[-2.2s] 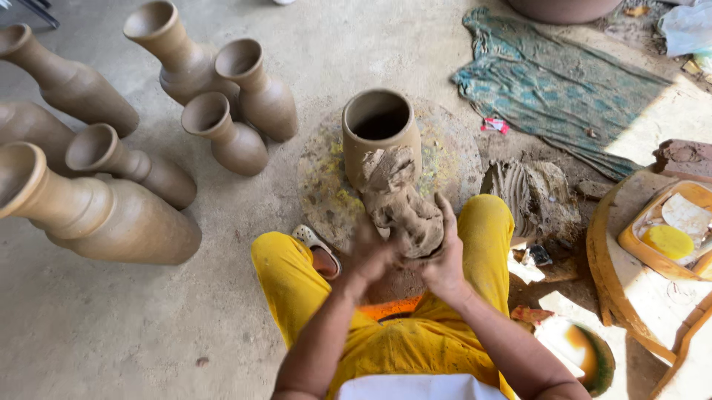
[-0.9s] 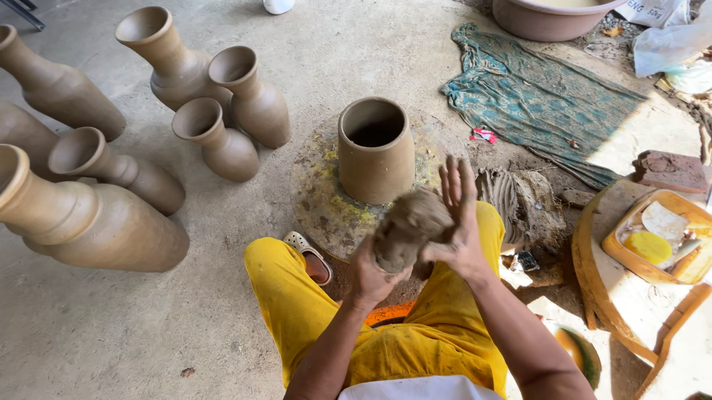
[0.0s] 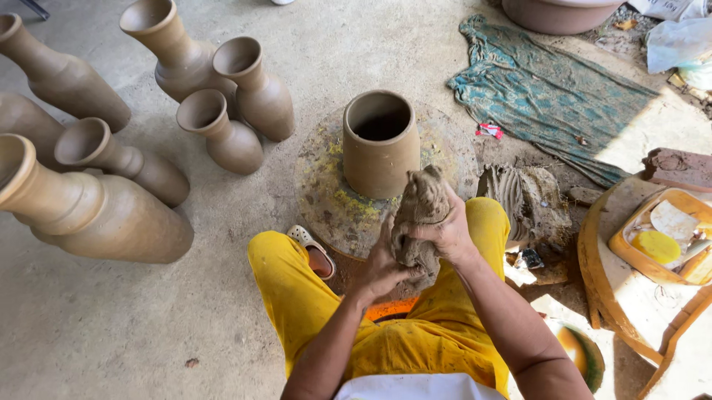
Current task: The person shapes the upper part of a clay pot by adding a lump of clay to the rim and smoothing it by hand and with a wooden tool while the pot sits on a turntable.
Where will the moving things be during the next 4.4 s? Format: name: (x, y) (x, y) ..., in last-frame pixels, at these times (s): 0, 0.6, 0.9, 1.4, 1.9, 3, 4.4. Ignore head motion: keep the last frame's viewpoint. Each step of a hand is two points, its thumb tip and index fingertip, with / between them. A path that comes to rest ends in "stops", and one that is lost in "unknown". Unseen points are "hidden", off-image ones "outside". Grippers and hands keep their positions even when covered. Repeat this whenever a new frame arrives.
lump of wet clay: (421, 222) (435, 226) (437, 210) (453, 196) (457, 196) (407, 183) (455, 106)
left hand: (426, 278)/(414, 217) (436, 285)/(428, 229) (441, 283)/(427, 232) (427, 277)/(407, 208) (416, 277)/(393, 200) (396, 227)/(402, 142) (368, 161)/(373, 117)
right hand: (405, 231)/(414, 178) (423, 232)/(425, 177) (443, 225)/(440, 166) (427, 210)/(444, 182) (423, 219)/(437, 178) (392, 179)/(383, 117) (504, 62)/(530, 26)

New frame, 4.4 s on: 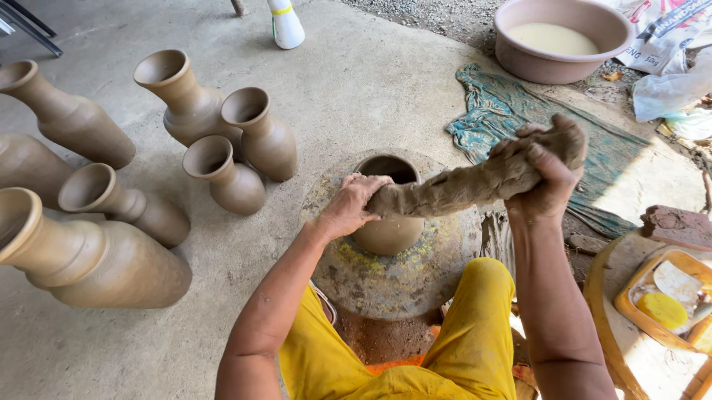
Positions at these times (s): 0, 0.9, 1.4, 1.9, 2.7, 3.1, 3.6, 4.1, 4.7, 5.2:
lump of wet clay: (478, 181) (461, 188) (463, 189) (463, 178) (463, 166) (463, 153) (466, 145) (462, 142) (455, 168) (455, 175)
left hand: (384, 222)/(391, 180) (379, 212)/(376, 200) (373, 212)/(361, 180) (382, 232)/(404, 161) (396, 234)/(407, 164) (408, 230)/(411, 153) (423, 219)/(413, 148) (417, 205)/(386, 147) (344, 256)/(318, 245) (401, 236)/(414, 159)
right hand: (534, 152)/(560, 118) (523, 167)/(530, 142) (520, 165)/(527, 140) (511, 149)/(514, 120) (501, 127)/(504, 100) (497, 117)/(498, 90) (496, 106)/(497, 83) (493, 103)/(498, 81) (507, 125)/(517, 102) (490, 140)/(503, 118)

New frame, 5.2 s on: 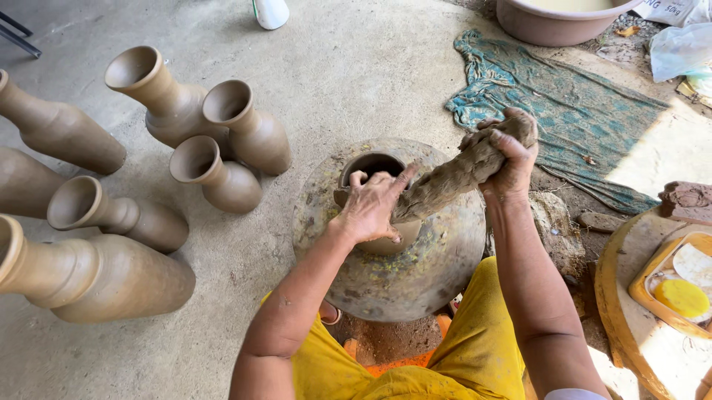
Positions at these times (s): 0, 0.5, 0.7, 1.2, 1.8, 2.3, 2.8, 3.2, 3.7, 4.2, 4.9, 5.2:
lump of wet clay: (456, 176) (445, 179) (434, 182) (425, 181) (423, 181) (425, 182) (427, 174) (432, 169) (409, 193) stops
left hand: (401, 242)/(409, 160) (396, 241)/(409, 166) (394, 238)/(404, 169) (391, 237)/(402, 161) (387, 229)/(397, 162) (399, 232)/(401, 157) (415, 222)/(402, 145) (414, 195)/(403, 139) (348, 266)/(324, 262) (349, 212)/(322, 189) (389, 239)/(404, 165) (388, 235)/(404, 166)
right hand: (494, 137)/(508, 109) (477, 138)/(489, 115) (471, 141)/(480, 119) (460, 143)/(471, 130) (455, 148)/(465, 137) (456, 146)/(466, 138) (455, 138)/(460, 133) (461, 127)/(467, 126) (496, 133)/(476, 134) (451, 153)/(461, 151) (440, 158)/(444, 157) (439, 184)/(442, 160)

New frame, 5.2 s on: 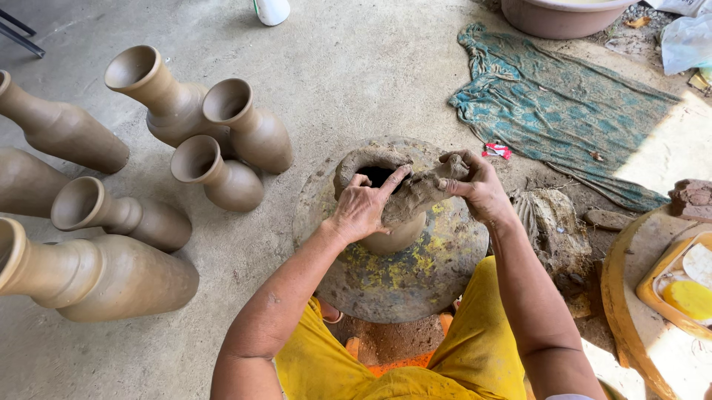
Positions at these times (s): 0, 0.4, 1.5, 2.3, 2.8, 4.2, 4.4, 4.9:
lump of wet clay: (407, 194) (406, 196) (408, 187) (385, 171) (379, 167) (384, 167) (381, 160) (378, 158)
left hand: (389, 234)/(405, 165) (385, 241)/(406, 165) (403, 238)/(407, 154) (405, 228)/(396, 152) (402, 227)/(396, 152) (402, 235)/(405, 155) (399, 233)/(402, 157) (395, 240)/(396, 156)
right hand: (440, 183)/(443, 158) (432, 191)/(443, 173) (434, 179)/(450, 167) (421, 192)/(415, 178) (458, 166)/(461, 158) (441, 213)/(455, 196) (439, 217)/(455, 202) (446, 213)/(466, 201)

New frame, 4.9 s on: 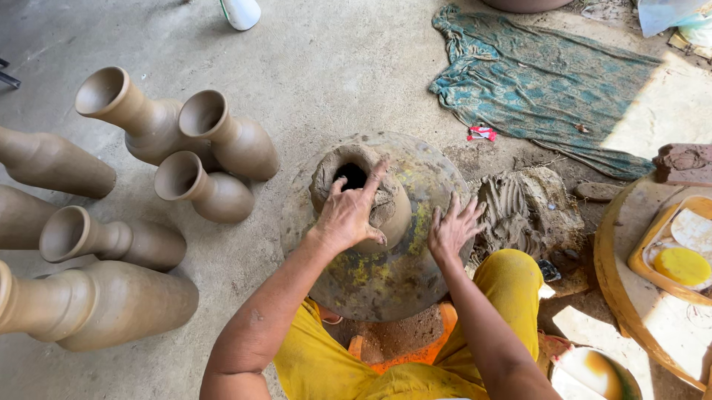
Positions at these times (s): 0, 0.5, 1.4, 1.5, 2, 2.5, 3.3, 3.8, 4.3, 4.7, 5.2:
lump of wet clay: (358, 164) (356, 164) (357, 162) (356, 163) (356, 165) (356, 163) (356, 163) (354, 165) (374, 187) (361, 178) (354, 166)
left hand: (384, 245)/(376, 161) (383, 245)/(378, 159) (384, 235)/(377, 160) (388, 240)/(381, 157) (389, 237)/(375, 160) (393, 234)/(376, 157) (397, 236)/(381, 150) (405, 222)/(381, 151) (370, 227)/(359, 184) (384, 213)/(360, 206) (401, 199)/(369, 197)
right hand: (437, 209)/(457, 194) (429, 202)/(445, 185) (439, 191)/(459, 176) (435, 198)/(455, 181) (435, 213)/(457, 199) (440, 198)/(461, 181) (429, 218)/(455, 203) (427, 216)/(451, 199) (415, 183)/(415, 176) (405, 199)/(405, 193) (369, 291)/(359, 280)

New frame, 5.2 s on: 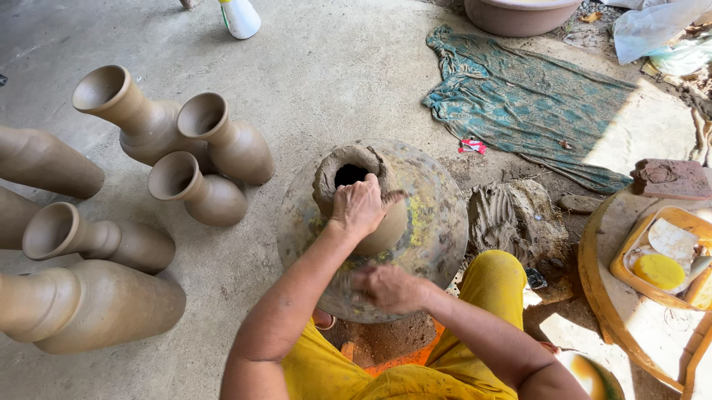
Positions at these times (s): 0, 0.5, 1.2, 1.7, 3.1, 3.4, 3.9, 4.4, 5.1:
lump of wet clay: (356, 164) (362, 175) (367, 175) (362, 173) (357, 171) (356, 170) (363, 183) (355, 171) (370, 182)
left hand: (401, 196)/(369, 195) (379, 204)/(360, 197) (382, 204)/(354, 194) (382, 201)/(359, 200) (390, 197)/(368, 201) (403, 200)/(370, 197) (375, 213)/(361, 193) (387, 190)/(368, 192) (369, 184)/(340, 162)
right hand: (368, 285)/(358, 275) (401, 189)/(402, 179) (387, 259)/(383, 258) (400, 200)/(402, 189) (395, 223)/(399, 206) (371, 265)/(374, 252) (410, 202)/(410, 193) (405, 206)/(408, 188) (358, 288)/(351, 276)

